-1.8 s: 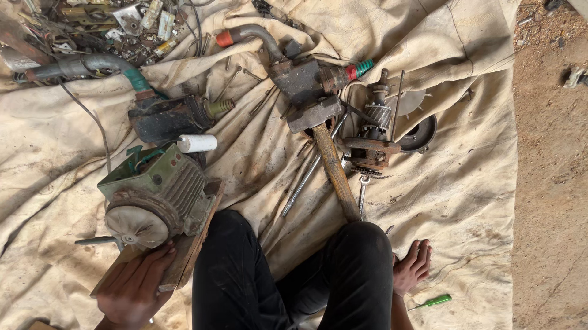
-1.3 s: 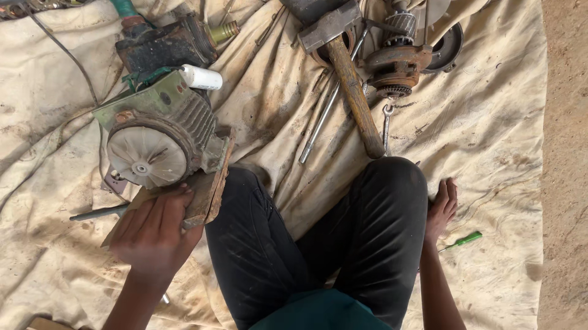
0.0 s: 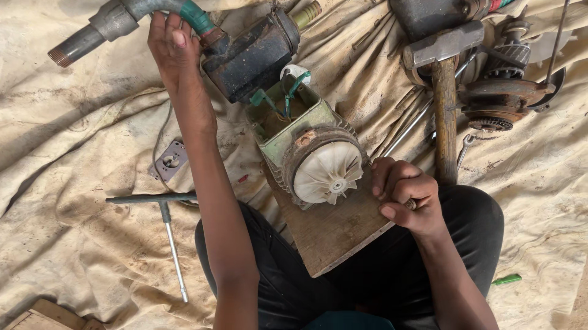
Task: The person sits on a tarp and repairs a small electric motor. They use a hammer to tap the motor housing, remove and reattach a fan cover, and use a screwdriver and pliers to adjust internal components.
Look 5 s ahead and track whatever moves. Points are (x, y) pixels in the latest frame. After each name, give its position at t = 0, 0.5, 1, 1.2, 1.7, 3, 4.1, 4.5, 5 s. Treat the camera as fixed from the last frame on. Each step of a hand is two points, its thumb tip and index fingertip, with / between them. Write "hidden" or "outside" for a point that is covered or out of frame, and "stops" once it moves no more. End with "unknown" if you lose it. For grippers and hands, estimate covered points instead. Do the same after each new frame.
green electric pump motor with pipe and wooden base: (289, 128) (305, 144) (326, 171) (330, 185) (363, 163) (371, 273) (233, 206) (227, 204) (226, 256)
wooden-handled hammer: (445, 92) (445, 92) (445, 92) (445, 92) (445, 92) (445, 92) (444, 94) (433, 89) (499, 298)
white cylindrical capacitor: (295, 75) (308, 78) (343, 121) (350, 133) hidden hidden (317, 201) (316, 198) (315, 226)
left hand: (179, 47)/(159, 18) (239, 63)/(212, 21) (281, 72)/(273, 85) (319, 111)/(311, 126) (396, 282)/(347, 250) outside (136, 257)/(151, 270) (146, 255)/(162, 240) (220, 310)/(195, 292)
right hand: (383, 210)/(402, 211) (395, 219)/(416, 219) (428, 163)/(400, 158) (413, 161)/(388, 151) (469, 147)/(399, 125) (579, 258)/(519, 291) (424, 147)/(457, 131) (418, 127)/(439, 127) outside/(447, 268)

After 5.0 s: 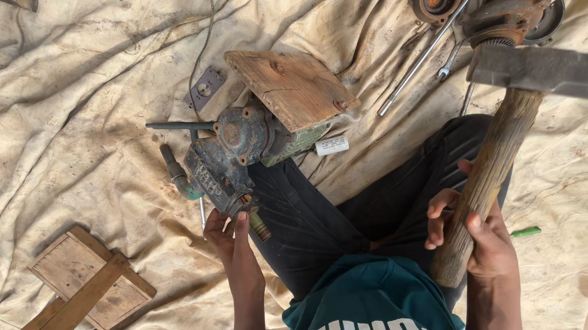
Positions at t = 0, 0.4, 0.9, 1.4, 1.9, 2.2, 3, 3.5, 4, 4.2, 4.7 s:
wooden-handled hammer: (501, 142) (420, 212) (366, 204) (250, 238) (554, 243) (250, 242) (405, 240) (332, 238) outside (569, 164) (542, 168)
left hand: (241, 216)/(218, 210) (243, 219)/(249, 211) (198, 251)/(217, 236) (217, 262)/(232, 252) (230, 243)/(235, 249) (208, 281)/(202, 295) (223, 269)/(212, 282) (220, 269)/(206, 284) (217, 272)/(207, 283) (200, 268)/(193, 276) (176, 186)/(183, 189)
right hand: (486, 199)/(454, 152) (406, 217)/(402, 207) (374, 216)/(366, 211) (246, 241)/(257, 234) (546, 205)/(536, 206) (262, 245)/(271, 240) (406, 193)/(410, 203) (342, 223)/(332, 227) outside (575, 162)/(552, 164) (270, 37)/(270, 39)

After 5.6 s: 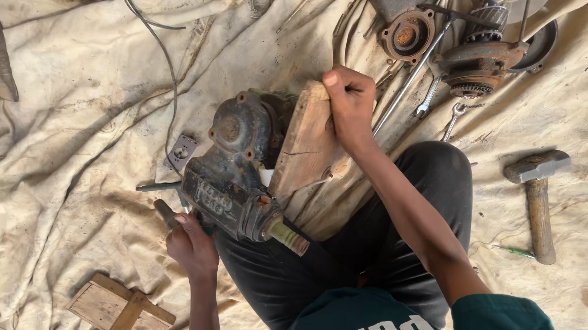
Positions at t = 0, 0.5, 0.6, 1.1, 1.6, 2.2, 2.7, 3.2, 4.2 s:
green electric pump motor with pipe and wooden base: (250, 147) (299, 92) (302, 94) (304, 83) (302, 90) (320, 136) (303, 127) (303, 124) (332, 209)
left hand: (181, 216)/(209, 231) (205, 94)/(205, 126) (208, 103)/(205, 133) (202, 129)/(206, 153) (197, 143)/(205, 161) (236, 155)/(224, 176) (216, 110)/(215, 117) (216, 139)/(222, 125) (281, 237)/(255, 184)
right hand: (333, 78)/(340, 105) (428, 79)/(402, 100) (435, 90)/(406, 110) (413, 120)/(388, 150) (414, 131)/(384, 155) (430, 122)/(416, 129) (401, 124)/(398, 137) (401, 113)/(399, 117) (388, 240)/(384, 232)

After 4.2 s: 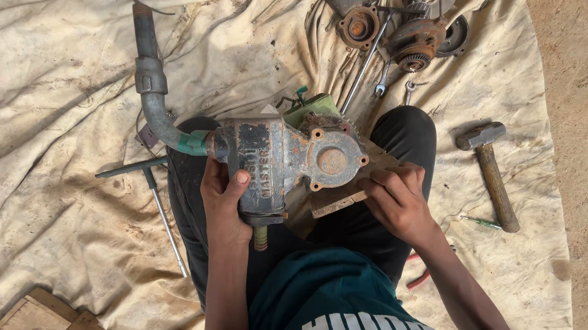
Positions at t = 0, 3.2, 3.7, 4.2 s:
green electric pump motor with pipe and wooden base: (308, 156) (336, 176) (295, 172) (328, 143)
left hand: (259, 174)/(232, 135) (381, 78)/(345, 80) (208, 205)/(224, 225) (377, 27)/(348, 33)
right hand: (365, 196)/(360, 182) (499, 137)/(471, 141) unknown

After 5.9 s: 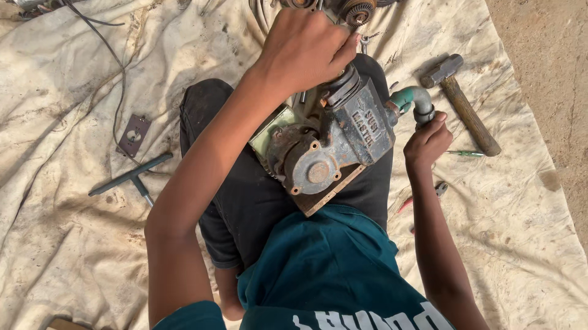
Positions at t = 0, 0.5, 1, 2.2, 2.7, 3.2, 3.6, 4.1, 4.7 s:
green electric pump motor with pipe and wooden base: (314, 147) (287, 153) (305, 126) (293, 157) (317, 148) (292, 157) (292, 155) (281, 165) (269, 116)
white cylindrical capacitor: hidden hidden hidden (258, 98) (257, 98) (256, 98) (255, 97) (240, 79) (217, 48)
left hand: (355, 37)/(331, 45) (208, 200)/(229, 220) (240, 45)/(229, 73) (217, 212)/(235, 218) (372, 30)/(339, 47) (207, 196)/(223, 219) (217, 195)/(248, 192) (273, 202)/(239, 176) (319, 181)/(284, 152)

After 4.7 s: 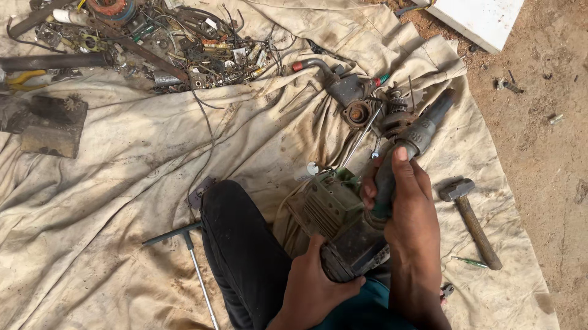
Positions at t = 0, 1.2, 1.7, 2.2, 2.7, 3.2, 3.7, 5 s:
green electric pump motor with pipe and wooden base: (340, 225) (297, 148) (306, 167) (307, 183) (308, 174) (296, 178) (300, 179) (296, 189)
green-handled screwdriver: (471, 261) (471, 261) (471, 261) (471, 261) (471, 261) (471, 261) hidden (304, 131)
white cylindrical capacitor: (312, 169) (286, 89) (309, 112) (310, 115) (274, 110) (230, 147) hidden hidden
left hand: (365, 280)/(336, 246) (299, 218)/(281, 190) (309, 201)/(300, 208) (329, 126)/(301, 112) (284, 118)/(264, 109) (245, 146)/(217, 145) (284, 139)/(274, 128) (275, 163)/(287, 150)
right hand: (405, 149)/(378, 166) (367, 189)/(353, 185) (375, 242)/(367, 250) (369, 241)/(357, 244) (387, 239)/(393, 233) (390, 250)/(396, 242) (474, 249)/(486, 258) (335, 116)/(317, 122)

